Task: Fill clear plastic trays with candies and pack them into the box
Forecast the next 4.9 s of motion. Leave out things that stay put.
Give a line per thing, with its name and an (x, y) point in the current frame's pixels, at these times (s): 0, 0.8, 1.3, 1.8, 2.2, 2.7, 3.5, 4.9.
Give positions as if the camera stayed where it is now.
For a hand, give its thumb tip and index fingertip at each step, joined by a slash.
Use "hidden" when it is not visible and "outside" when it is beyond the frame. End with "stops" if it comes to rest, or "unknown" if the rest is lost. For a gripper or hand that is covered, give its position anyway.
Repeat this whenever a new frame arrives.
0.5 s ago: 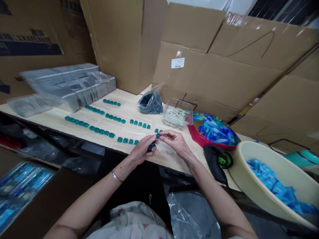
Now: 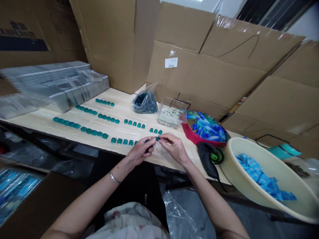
handful of teal candies: (148, 147) (150, 151) (150, 151) (148, 146) (149, 143) (148, 138) (152, 146) (150, 143)
teal square candy: (158, 139) (166, 133) stops
teal square candy: hidden hidden hidden hidden hidden (157, 135) (158, 137) (171, 133)
left hand: (156, 139)/(156, 141) (157, 143)/(157, 143) (157, 143)/(157, 142) (153, 137)/(156, 140) (151, 132)/(156, 138) (158, 136)/(157, 135) (160, 138)/(159, 140) (161, 142)/(159, 144)
right hand: (161, 140)/(159, 137) (166, 134)/(164, 136) (161, 133)/(159, 131) (162, 133)/(159, 129) (155, 141)/(150, 139) (159, 135)/(157, 133) (161, 137)/(158, 136) (172, 133)/(168, 134)

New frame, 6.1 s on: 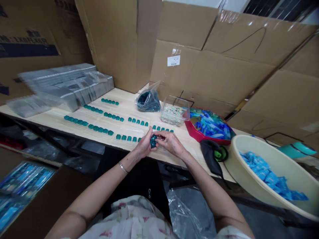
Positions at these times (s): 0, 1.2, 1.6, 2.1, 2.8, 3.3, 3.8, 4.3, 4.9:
handful of teal candies: (153, 142) (146, 148) (143, 148) (139, 148) (136, 148) (147, 145) (147, 139) (147, 139) (145, 144)
teal square candy: hidden (160, 140) (151, 142) (150, 141) (150, 143) hidden hidden hidden hidden
teal square candy: hidden hidden hidden hidden hidden hidden (154, 134) (154, 137) (158, 141)
left hand: (153, 126)/(161, 135) (153, 148)/(155, 145) (147, 154)/(152, 151) (144, 139)/(148, 142) (139, 138)/(144, 140) (145, 128)/(156, 133) (155, 138)/(155, 134) (152, 138)/(154, 135) (151, 143)/(152, 144)
right hand: (156, 140)/(151, 135) (161, 141)/(161, 138) (152, 142)/(149, 142) (150, 144)/(147, 143) (156, 149)/(151, 147) (150, 142)/(149, 139) (157, 135)/(156, 136) (157, 139)/(155, 139) (159, 141)/(159, 141)

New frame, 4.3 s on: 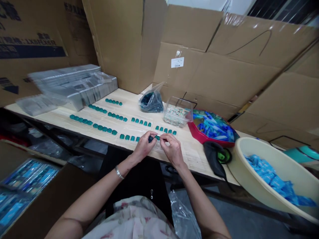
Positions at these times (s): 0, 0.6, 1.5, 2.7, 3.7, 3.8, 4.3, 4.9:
handful of teal candies: (151, 139) (148, 144) (150, 145) hidden (149, 147) (150, 145) (155, 146) hidden
left hand: (156, 139)/(158, 135) (155, 143)/(156, 144) (149, 129)/(159, 136) (158, 141)/(162, 139) (149, 133)/(156, 139) (149, 132)/(156, 137) (153, 130)/(161, 135) (162, 141)/(165, 139)
right hand: (161, 139)/(159, 139) (163, 142)/(162, 141) (156, 144)/(153, 141) (163, 141)/(163, 138) (162, 146)/(161, 141) (160, 146)/(159, 142) (159, 150)/(154, 147) (166, 140)/(164, 139)

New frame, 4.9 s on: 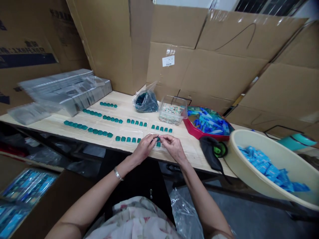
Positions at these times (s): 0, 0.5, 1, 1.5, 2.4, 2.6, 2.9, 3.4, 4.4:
teal square candy: (159, 137) (162, 141) (163, 144) stops
teal square candy: hidden hidden hidden hidden hidden hidden (147, 146) (154, 142) hidden
left hand: (156, 140)/(160, 137) (158, 144)/(159, 143) (156, 151)/(157, 154) (156, 151)/(157, 153) (155, 150)/(156, 153) (155, 151)/(157, 154) (150, 137)/(155, 141) (154, 135)/(158, 136) (162, 153)/(163, 154)
right hand: (160, 138)/(158, 138) (165, 141)/(164, 140) (166, 145)/(161, 145) (165, 145)/(162, 145) (164, 146)/(162, 149) (165, 146)/(163, 149) (163, 147)/(160, 143) (157, 144)/(154, 140) (172, 145)/(170, 144)

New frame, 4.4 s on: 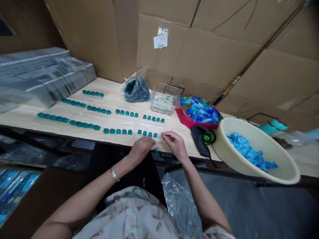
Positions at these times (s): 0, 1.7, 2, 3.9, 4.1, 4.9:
clear plastic tray: hidden hidden hidden (144, 201) (149, 200) (174, 199)
left hand: (154, 143)/(155, 144) (178, 155)/(192, 154) unknown

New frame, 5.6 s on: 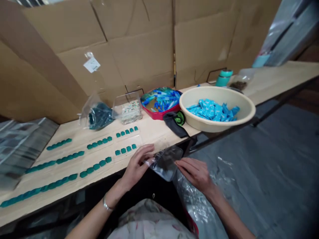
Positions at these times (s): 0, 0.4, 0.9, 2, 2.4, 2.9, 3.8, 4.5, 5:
teal square candy: hidden hidden (149, 139) (135, 154) (134, 154) (132, 150) (135, 146) (132, 146) (132, 146)
clear plastic tray: (163, 163) (163, 139) (154, 134) stops
left hand: (153, 160)/(155, 148) (147, 147)/(154, 143) (148, 145)/(148, 137) (134, 157)/(136, 155) (132, 154)/(133, 155) (129, 151)/(130, 149) (131, 160)/(135, 158) (119, 153)/(123, 150) (102, 115)/(103, 112)
right hand: (180, 165)/(174, 163) (177, 135)/(175, 131) (150, 138)/(151, 134) (138, 157)/(135, 154) (138, 155)/(136, 153) (136, 152)/(134, 149) (135, 145)/(134, 149) (136, 145)/(128, 142) (141, 156)/(134, 155)

